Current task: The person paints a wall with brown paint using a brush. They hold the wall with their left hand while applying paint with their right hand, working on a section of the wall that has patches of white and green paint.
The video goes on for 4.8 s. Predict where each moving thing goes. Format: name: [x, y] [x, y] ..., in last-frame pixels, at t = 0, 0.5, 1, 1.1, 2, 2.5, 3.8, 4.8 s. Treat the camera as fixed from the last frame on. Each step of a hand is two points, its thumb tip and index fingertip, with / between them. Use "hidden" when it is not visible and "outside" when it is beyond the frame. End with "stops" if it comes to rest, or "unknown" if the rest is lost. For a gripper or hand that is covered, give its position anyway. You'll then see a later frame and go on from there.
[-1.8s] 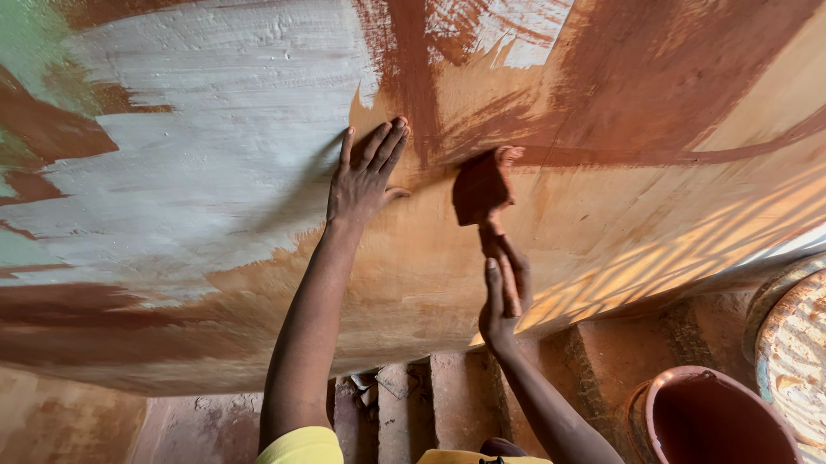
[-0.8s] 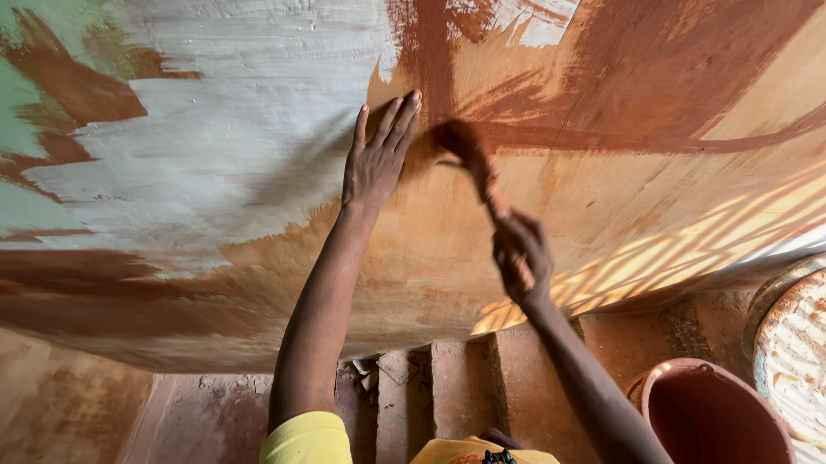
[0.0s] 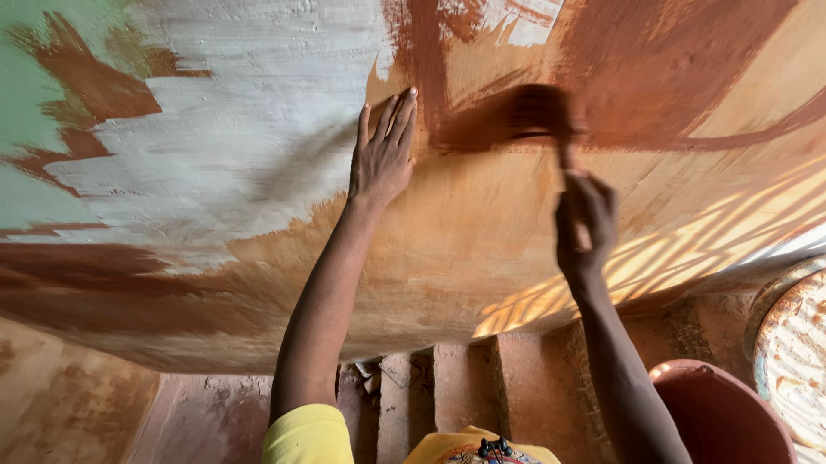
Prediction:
wide paint-covered paintbrush: [568, 151] [563, 173] [729, 152] [725, 157] [825, 192] [743, 201] outside outside
left hand: [408, 155]/[411, 103] [455, 149]/[455, 88] [496, 142]/[504, 84] [513, 145]/[527, 87] [606, 172]/[638, 118] [604, 165]/[665, 83] [681, 131]/[760, 20] [678, 140]/[776, 19]
right hand: [558, 203]/[569, 184] [572, 215]/[579, 195] [727, 193]/[744, 165] [725, 198]/[743, 172] [787, 227]/[801, 213] [732, 247]/[741, 233] outside outside

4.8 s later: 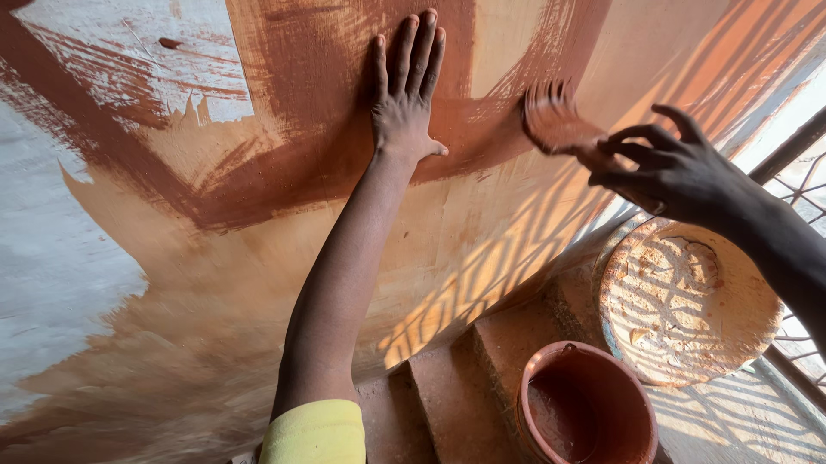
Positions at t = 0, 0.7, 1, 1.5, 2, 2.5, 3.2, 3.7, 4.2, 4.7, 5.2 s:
wide paint-covered paintbrush: [583, 146] [593, 126] [651, 4] [584, 146] [597, 115] outside outside outside [450, 30] [189, 90] [140, 87]
left hand: [440, 148]/[440, 33] [437, 147]/[435, 32] [434, 146]/[434, 32] [438, 146]/[439, 32] [438, 143]/[442, 30] [436, 147]/[437, 33] [440, 149]/[431, 39] [364, 133]/[337, 59] [330, 127]/[295, 55] [257, 126]/[138, 56] [229, 143]/[97, 75]
right hand: [620, 194]/[580, 173] [619, 165]/[600, 152] [640, 73]/[636, 47] [609, 170]/[586, 158] [615, 171]/[600, 154] [668, 44]/[672, 8] [610, 57]/[586, 23] [607, 55]/[600, 31] [498, 86]/[454, 41] [280, 135]/[214, 110] [209, 140]/[149, 107]

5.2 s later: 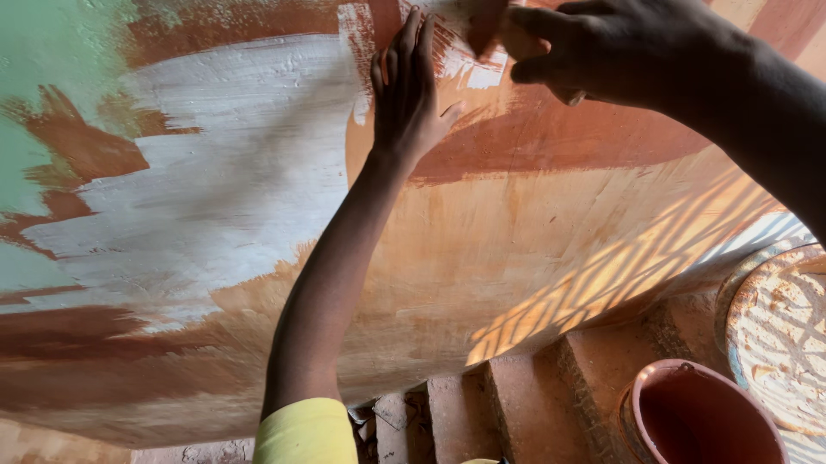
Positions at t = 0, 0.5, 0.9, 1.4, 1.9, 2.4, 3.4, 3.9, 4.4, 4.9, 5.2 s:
wide paint-covered paintbrush: [514, 32] [583, 42] [511, 55] [478, 36] [471, 105] [450, 84] [432, 81] [423, 39] [452, 154] [523, 157] [560, 144]
left hand: [466, 104]/[423, 24] [458, 115]/[411, 35] [459, 114]/[408, 42] [484, 118]/[427, 47] [486, 148]/[485, 107] [458, 120]/[463, 90] [424, 106]/[446, 96] [412, 54]/[434, 48] [449, 185]/[457, 163] [528, 185]/[511, 146] [560, 182]/[543, 136]
right hand: [543, 85]/[510, 50] [588, 107]/[570, 89] [568, 101]/[526, 92] [522, 72]/[485, 66] [477, 165]/[489, 132] [489, 140]/[510, 84] [505, 111]/[548, 35] [509, 109]/[552, 26] [513, 110]/[561, 38] [489, 217]/[529, 153] [566, 173]/[578, 139]

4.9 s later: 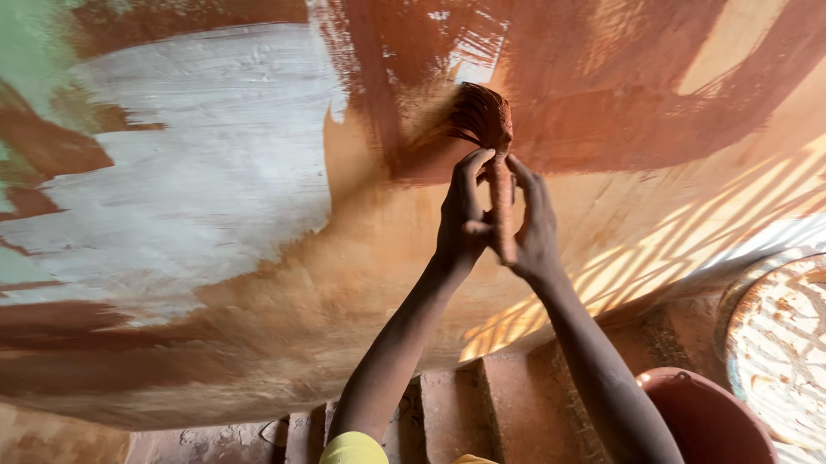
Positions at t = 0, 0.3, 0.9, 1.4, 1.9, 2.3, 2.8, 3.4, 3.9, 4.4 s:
wide paint-covered paintbrush: [499, 161] [544, 146] [671, 125] [677, 111] [683, 126] [652, 157] [732, 158] [689, 172] [625, 195] [570, 202]
left hand: [506, 191]/[488, 148] [544, 187]/[524, 137] [471, 162]/[461, 111] [496, 163]/[479, 48] [489, 160]/[476, 51] [488, 159]/[475, 48] [496, 156]/[485, 41] [510, 132]/[491, 65] [480, 165]/[484, 152] [416, 165]/[420, 134]
right hand: [462, 224]/[504, 157] [551, 178]/[563, 141] [653, 158]/[690, 127] [653, 154]/[684, 122] [674, 148]/[704, 124] [644, 181]/[663, 154] [718, 186]/[740, 157] [690, 193]/[698, 169] [616, 215]/[631, 191] [554, 222]/[566, 200]

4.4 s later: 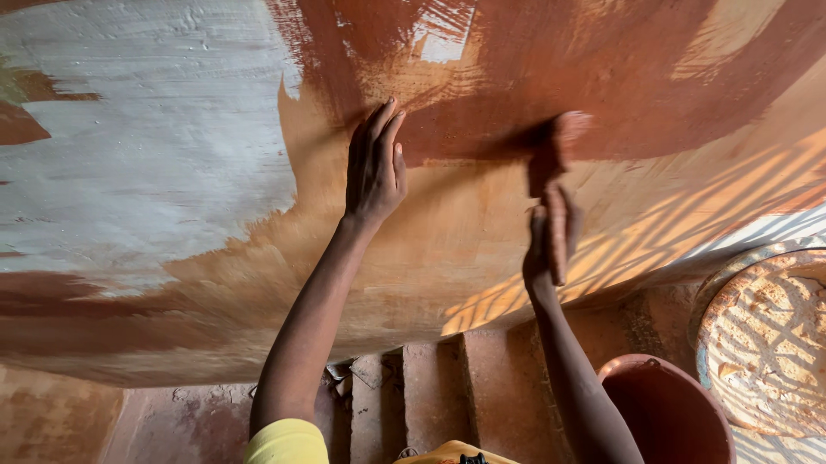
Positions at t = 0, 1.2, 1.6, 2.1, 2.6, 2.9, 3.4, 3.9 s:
wide paint-covered paintbrush: [552, 188] [532, 182] [475, 165] [413, 181] [402, 192] [488, 148] [512, 121] [527, 112]
left hand: [395, 143]/[399, 111] [361, 133]/[381, 95] [359, 141]/[365, 95] [319, 145]/[345, 93] [378, 177]/[347, 95] stops
right hand: [534, 208]/[548, 186] [518, 197]/[532, 182] [469, 191]/[476, 165] [420, 211]/[427, 181] [408, 215]/[409, 193] [475, 169]/[493, 149] [491, 144]/[512, 120] [522, 145]/[527, 113]

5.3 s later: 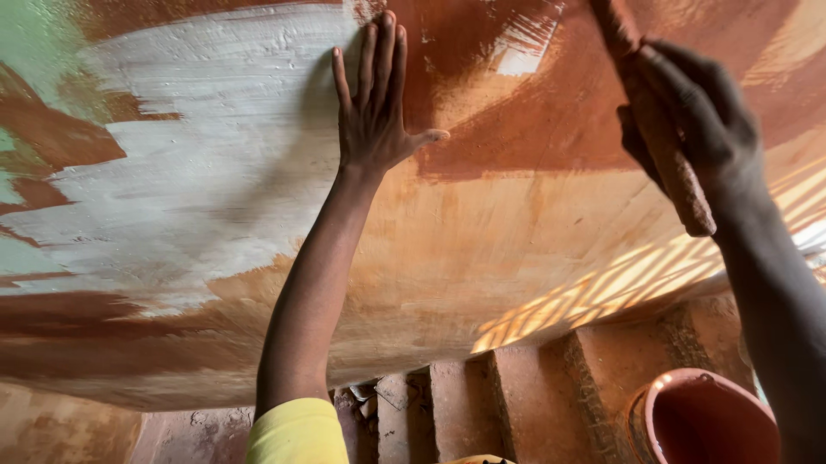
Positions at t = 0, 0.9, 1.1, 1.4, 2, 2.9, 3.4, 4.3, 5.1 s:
wide paint-covered paintbrush: [634, 64] [552, 91] [519, 109] [466, 116] [378, 71] [384, 37] [405, 75] [414, 113] [429, 195]
left hand: [451, 139]/[393, 41] [460, 147]/[408, 33] [509, 179]/[477, 110] [474, 156]/[474, 114] [381, 95]/[388, 83] [388, 53]/[404, 39] [390, 69]/[411, 67] [416, 123]/[422, 118] [433, 197]/[447, 192]
right hand: [620, 112]/[639, 69] [547, 122]/[542, 95] [507, 135]/[530, 97] [482, 190]/[494, 111] [507, 154]/[527, 96] [491, 110]/[523, 18] [489, 119]/outside [483, 111]/outside [507, 84]/[531, 3]

